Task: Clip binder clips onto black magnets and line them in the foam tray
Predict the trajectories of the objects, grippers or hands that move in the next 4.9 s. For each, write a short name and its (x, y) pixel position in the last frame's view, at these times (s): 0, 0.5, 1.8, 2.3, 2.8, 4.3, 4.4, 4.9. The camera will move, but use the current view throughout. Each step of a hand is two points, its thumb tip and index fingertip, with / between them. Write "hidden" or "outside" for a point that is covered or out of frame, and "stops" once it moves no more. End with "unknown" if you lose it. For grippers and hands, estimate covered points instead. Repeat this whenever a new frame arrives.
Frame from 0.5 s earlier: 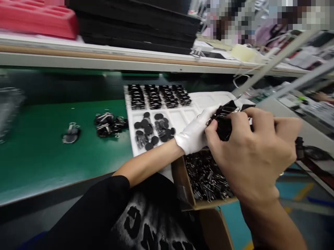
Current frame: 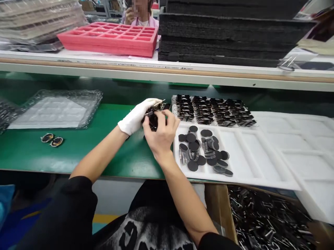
first handful of black binder clips: (155, 117) (153, 126) (159, 131) stops
second handful of black binder clips: hidden hidden hidden hidden hidden (270, 232) (275, 233) (301, 244)
left hand: (156, 102)/(162, 102) (150, 115)/(153, 113) (157, 103)/(162, 112) unknown
right hand: (150, 116)/(154, 114) (147, 132)/(156, 126) (134, 164)/(135, 153) (209, 213)/(204, 212) (313, 247)/(307, 248) (275, 224)/(277, 224) (273, 225)/(279, 224) (290, 224)/(295, 227)

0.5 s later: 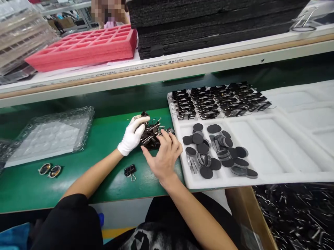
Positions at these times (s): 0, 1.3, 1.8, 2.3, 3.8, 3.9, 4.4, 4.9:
first handful of black binder clips: (151, 134) (160, 138) stops
second handful of black binder clips: hidden hidden hidden hidden (315, 229) (320, 230) outside outside
left hand: (144, 124)/(149, 119) (150, 108)/(159, 115) unknown
right hand: (145, 144)/(154, 135) (138, 182)/(138, 169) (237, 226)/(231, 227) outside (320, 222)/(322, 220) (318, 223)/(324, 220) outside outside

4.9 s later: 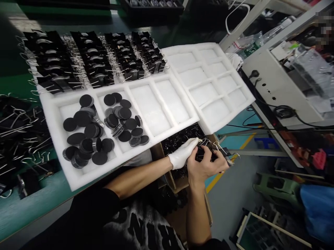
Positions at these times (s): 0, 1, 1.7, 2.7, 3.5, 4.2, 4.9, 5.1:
second handful of black binder clips: (206, 152) hidden outside (13, 146) (13, 146) hidden hidden hidden

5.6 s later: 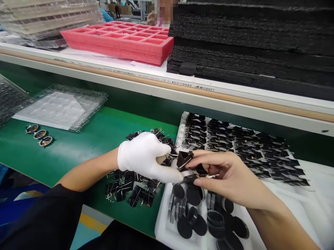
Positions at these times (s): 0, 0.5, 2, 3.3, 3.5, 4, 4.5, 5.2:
round black-padded piece with binder clip: (190, 177) (188, 176) (136, 126) (129, 134) (128, 135) (128, 133) (138, 116) (225, 151)
black binder clip: (183, 160) (180, 158) (120, 131) (121, 133) (122, 134) (121, 132) (131, 115) (218, 147)
left hand: (177, 174)/(152, 159) (170, 165)/(150, 158) (121, 111)/(122, 109) (119, 111)/(121, 114) (121, 113)/(123, 113) (117, 107)/(122, 115) (114, 105)/(124, 107) (147, 119)/(147, 116)
right hand: (189, 181)/(186, 171) (192, 177)/(188, 167) (135, 130)/(133, 123) (126, 137)/(131, 133) (125, 136)/(129, 133) (126, 136)/(127, 130) (138, 112)/(144, 115) (232, 160)/(220, 152)

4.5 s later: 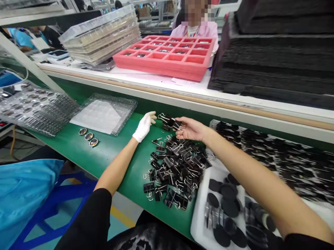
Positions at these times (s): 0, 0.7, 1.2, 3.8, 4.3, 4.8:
round black-padded piece with binder clip: (170, 124) (315, 184) outside hidden hidden hidden
black binder clip: (165, 123) (292, 174) outside hidden hidden hidden
round metal-rimmed case: hidden hidden hidden (98, 151) (144, 160) (143, 158)
round metal case with orange insides: (94, 142) hidden hidden hidden (132, 148) (130, 146)
round metal case with orange insides: (89, 136) hidden hidden (91, 147) (106, 146) (123, 145)
round metal case with orange insides: (83, 131) hidden hidden (85, 145) hidden hidden
left hand: (151, 114)/(156, 114) (178, 126)/(176, 122) (174, 126)/(170, 124) (96, 138)/(96, 136) (129, 143)/(120, 139) (147, 165)/(147, 157)
right hand: (173, 120)/(177, 124) (290, 182)/(271, 170) outside unknown

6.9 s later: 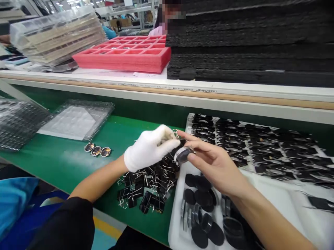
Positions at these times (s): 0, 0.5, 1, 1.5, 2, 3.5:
round metal-rimmed case: (182, 156) (185, 167) (190, 157) (194, 141) (213, 134) (197, 163)
black round magnet disc: (184, 156) (184, 168) (188, 158) (193, 140) (213, 135) (197, 166)
black binder clip: (176, 138) (177, 157) (181, 150) (184, 142) (212, 145) (206, 161)
black binder clip: hidden hidden hidden hidden (139, 145) (179, 157)
left hand: (175, 139)/(172, 140) (175, 167)/(158, 159) (174, 159)/(157, 157) (180, 149)/(166, 156) (140, 145)/(135, 142) (170, 165)/(150, 161)
right hand: (186, 154)/(182, 150) (184, 168)/(179, 169) (189, 155)/(185, 153) (191, 139)/(190, 139) (213, 125)/(207, 136) (193, 167)/(186, 164)

